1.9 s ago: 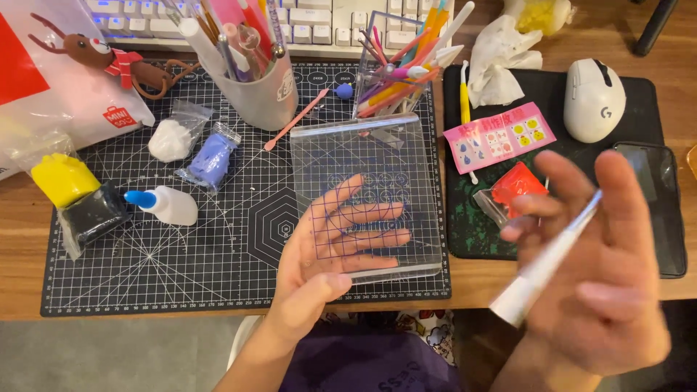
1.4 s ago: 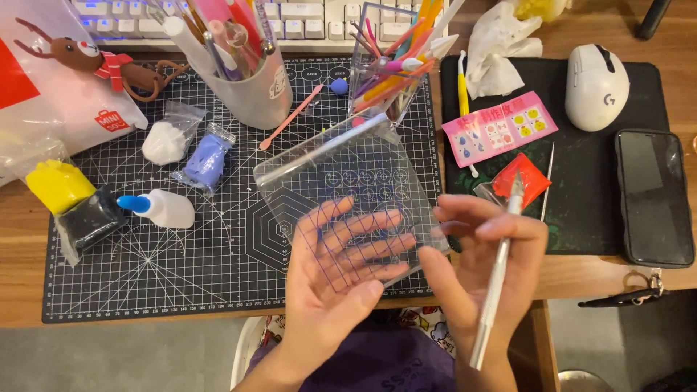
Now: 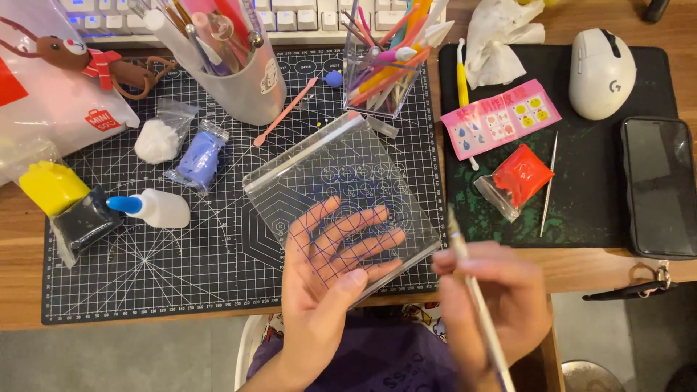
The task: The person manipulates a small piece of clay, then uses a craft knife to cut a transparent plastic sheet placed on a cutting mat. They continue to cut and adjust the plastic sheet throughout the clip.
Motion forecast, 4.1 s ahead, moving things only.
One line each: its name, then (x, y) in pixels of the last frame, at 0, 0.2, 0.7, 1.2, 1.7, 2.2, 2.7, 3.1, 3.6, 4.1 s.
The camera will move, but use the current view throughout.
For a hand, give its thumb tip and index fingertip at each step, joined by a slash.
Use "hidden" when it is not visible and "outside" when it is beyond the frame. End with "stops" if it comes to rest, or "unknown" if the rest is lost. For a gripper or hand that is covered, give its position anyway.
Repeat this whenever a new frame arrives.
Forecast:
silver craft knife: (479, 303) (457, 318) (445, 309) (440, 307) (439, 307) (439, 306) (440, 307) stops
right hand: (446, 278)/(467, 267) (438, 297)/(438, 277) (426, 296)/(447, 296) (423, 293)/(440, 295) (421, 293)/(438, 295) (421, 292)/(438, 295) (420, 294)/(440, 297) stops

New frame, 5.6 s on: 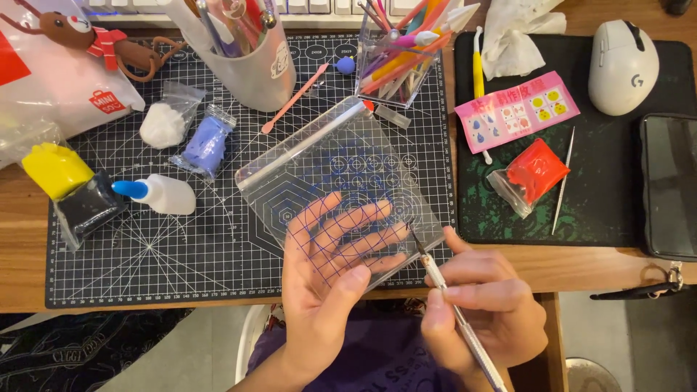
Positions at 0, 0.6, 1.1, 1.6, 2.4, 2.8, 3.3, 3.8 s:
clear acrylic plate with grid: (342, 199) (361, 214) (372, 231) (362, 232) (314, 216) (316, 215) (307, 215) (307, 215)
silver craft knife: (453, 308) (508, 313) (540, 270) (544, 268) (430, 210) (423, 209) (408, 205) (408, 205)
tiny black clay piece: (409, 221) (418, 235) (428, 257) (420, 259) hidden hidden hidden hidden
left hand: (362, 265)/(339, 202) (374, 266)/(353, 204) (381, 282)/(365, 216) (371, 286)/(355, 217) (316, 249)/(251, 186) (313, 250)/(260, 194) (331, 253)/(331, 215) (332, 254)/(330, 212)
right hand: (432, 293)/(450, 298) (480, 281)/(490, 278) (503, 257)/(514, 254) (516, 255)/(522, 252) (449, 216)/(421, 183) (447, 220)/(410, 190) (376, 229)/(360, 217) (374, 231)/(356, 217)

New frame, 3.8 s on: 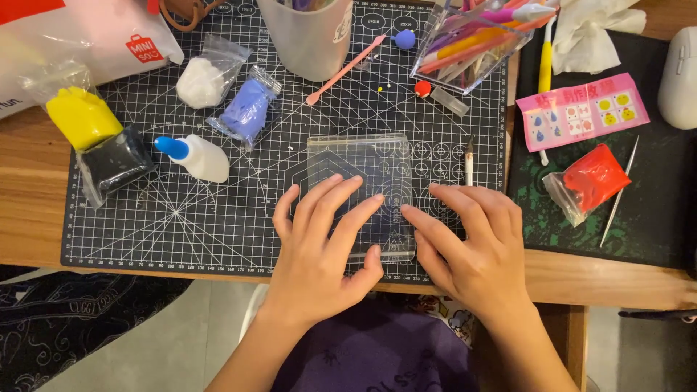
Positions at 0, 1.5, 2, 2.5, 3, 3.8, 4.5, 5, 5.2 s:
tiny black clay piece: hidden (438, 196) (418, 211) (412, 214) (412, 223) (419, 252) (424, 279) (401, 201) (394, 196)
left hand: (375, 244)/(380, 200) (375, 245)/(377, 202) (401, 254)/(409, 219) (403, 245)/(406, 217) (402, 236)/(408, 223) (415, 265)/(418, 257) (419, 284)/(429, 276) (347, 207)/(350, 182) (338, 202)/(345, 187)
right hand: (423, 225)/(406, 208) (473, 237)/(441, 198) (462, 247)/(416, 214) (443, 268)/(415, 219) (438, 268)/(420, 228) (432, 274)/(420, 255) (431, 279)/(426, 273) (410, 205)/(406, 209) (399, 200)/(396, 194)

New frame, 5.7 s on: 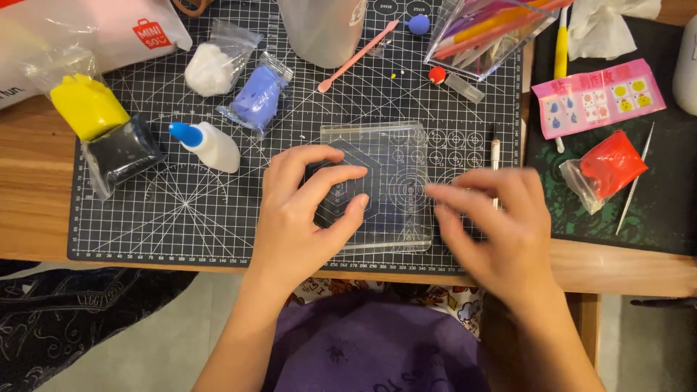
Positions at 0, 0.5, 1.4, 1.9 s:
right hand: (442, 198)/(430, 187) (419, 251)/(409, 218) (519, 242)/(459, 192) (507, 233)/(454, 205)

